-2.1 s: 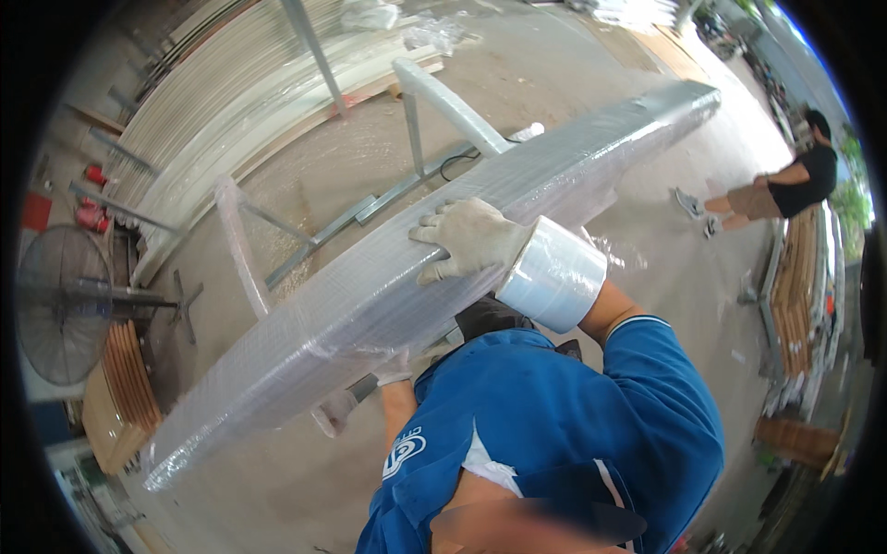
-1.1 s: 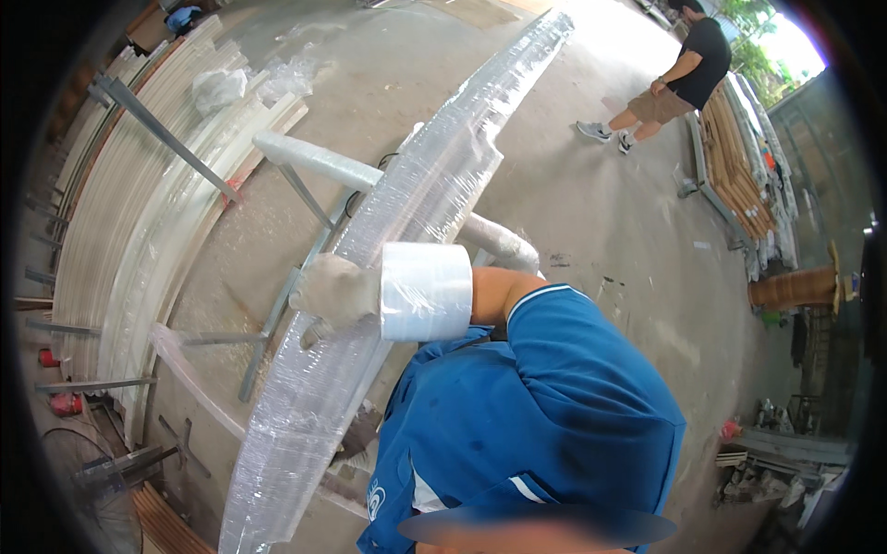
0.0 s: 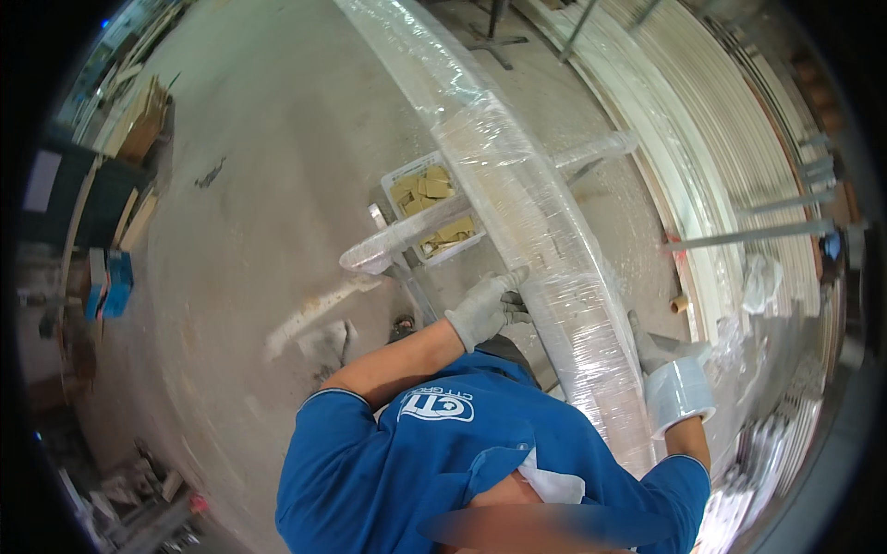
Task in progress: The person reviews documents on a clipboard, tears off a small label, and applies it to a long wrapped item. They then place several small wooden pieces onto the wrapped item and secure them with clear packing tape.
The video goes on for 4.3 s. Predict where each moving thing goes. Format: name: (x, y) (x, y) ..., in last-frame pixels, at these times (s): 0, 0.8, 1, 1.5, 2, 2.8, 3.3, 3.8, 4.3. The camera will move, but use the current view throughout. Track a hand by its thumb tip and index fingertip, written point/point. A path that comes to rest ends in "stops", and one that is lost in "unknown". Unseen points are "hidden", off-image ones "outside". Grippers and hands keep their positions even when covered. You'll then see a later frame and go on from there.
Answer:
long plastic-wrapped bundle: (534, 235) (601, 231) stops
roll of clear wrapping film: (679, 395) (685, 374) (584, 388) (421, 223) (432, 233) (439, 206) (423, 191) (399, 187) (405, 209)
left hand: (523, 267)/(530, 277) (369, 205)/(382, 207) (328, 189)/(339, 193) (304, 211)/(310, 215) (357, 212)/(360, 217) (370, 201)/(376, 209) (358, 181)/(366, 186) (355, 170)/(370, 173) (347, 188)/(365, 190)
right hand: (629, 312)/(609, 324) (647, 269)/(652, 260) (605, 242)/(616, 231) (377, 156)/(394, 153) (414, 189)/(436, 191) (437, 186)/(455, 184) (422, 180)/(432, 170) (414, 179)/(418, 167) (403, 196)/(418, 190)

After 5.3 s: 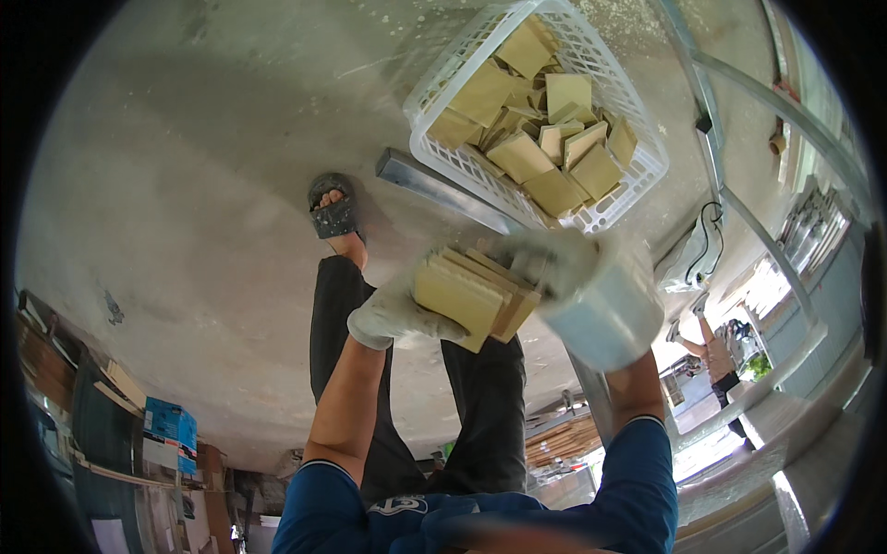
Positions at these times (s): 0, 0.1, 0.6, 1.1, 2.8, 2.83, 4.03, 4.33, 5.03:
roll of clear wrapping film: (606, 307) (596, 251) (570, 201) (530, 148) (598, 317) (601, 339) hidden hidden hidden
stack of small wooden squares: (471, 295) (460, 294) (442, 290) (430, 280) (393, 305) (390, 318) hidden hidden hidden
small wooden square: hidden hidden hidden hidden (547, 228) (551, 253) hidden hidden hidden
left hand: (458, 342)/(465, 245) (439, 312)/(448, 240) (410, 277)/(445, 244) (386, 319)/(425, 225) (346, 332)/(364, 265) (343, 347)/(359, 280) unknown
right hand: (511, 294)/(494, 253) (525, 193)/(532, 155) (537, 142)/(551, 124) (507, 150)/(505, 128) (563, 248)/(592, 214) (568, 270)/(596, 233) unknown

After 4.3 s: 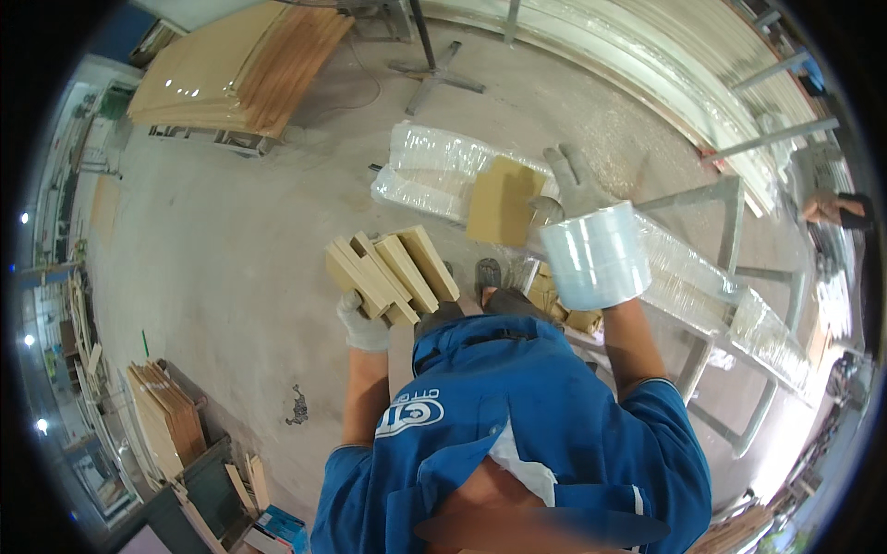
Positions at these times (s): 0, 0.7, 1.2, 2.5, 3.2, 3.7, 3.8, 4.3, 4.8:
roll of clear wrapping film: (596, 258) (565, 283) (571, 324) (601, 321) (656, 319) (642, 305) (640, 311) (628, 318) (626, 319)
stack of small wooden squares: (392, 274) (396, 237) (462, 250) (503, 262) (475, 235) (432, 177) (432, 176) (429, 193) (438, 196)
small wooden square: (503, 202) (506, 185) (507, 178) stops
small wooden square: hidden hidden (491, 250) (572, 188) stops
small wooden square: hidden hidden hidden (529, 269) (616, 246) (600, 238) (599, 232) (592, 223) (593, 233)
left hand: (354, 296)/(365, 248) (350, 239)/(391, 209) (422, 231)/(488, 234) (471, 225)/(531, 241) (451, 233)/(484, 213) (431, 187)/(435, 158) (433, 187)/(435, 158) (426, 194)/(432, 176) (442, 202)/(443, 179)
right hand: (519, 203)/(543, 150) (504, 241)/(511, 167) (476, 305)/(510, 204) (502, 308)/(546, 198) (619, 272)/(627, 197) (591, 272)/(604, 194) (582, 266)/(603, 189) (557, 234)/(608, 180) (571, 267)/(605, 198)

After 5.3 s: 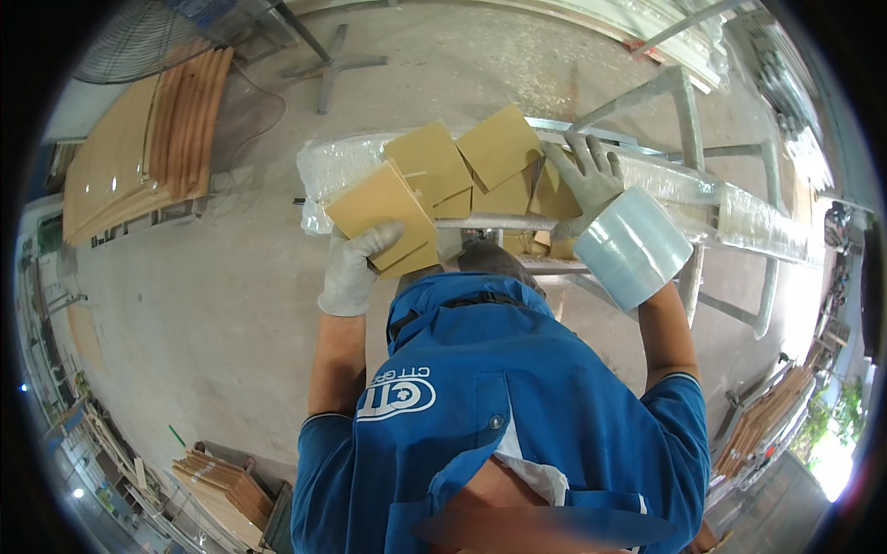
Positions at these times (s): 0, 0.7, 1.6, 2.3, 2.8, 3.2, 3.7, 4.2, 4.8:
roll of clear wrapping film: (632, 249) (570, 202) (669, 243) (660, 253) (719, 341) (617, 391) (693, 322) (677, 276) (686, 340)
stack of small wooden squares: (383, 217) (366, 196) (358, 202) (450, 234) (508, 235) (498, 282) (436, 264) (474, 255) (609, 284)
small wooden square: (499, 147) (488, 148) (509, 176) stops
small wooden square: hidden hidden hidden hidden hidden (549, 356) (634, 212) (608, 192) (638, 203)
left hand: (393, 231)/(385, 193) (375, 199)/(363, 163) (354, 209)/(351, 177) (421, 238)/(451, 187) (447, 221)/(517, 147) (452, 276)/(517, 211) (404, 275)/(434, 239) (458, 265)/(483, 232) (608, 280)/(625, 268)
right hand: (555, 221)/(549, 144) (512, 180)/(478, 115) (585, 227)/(581, 131) (580, 228)/(592, 142) (645, 346)/(749, 204) (500, 365)/(546, 266) (628, 231)/(625, 155) (603, 232)/(594, 142) (608, 348)/(619, 217)

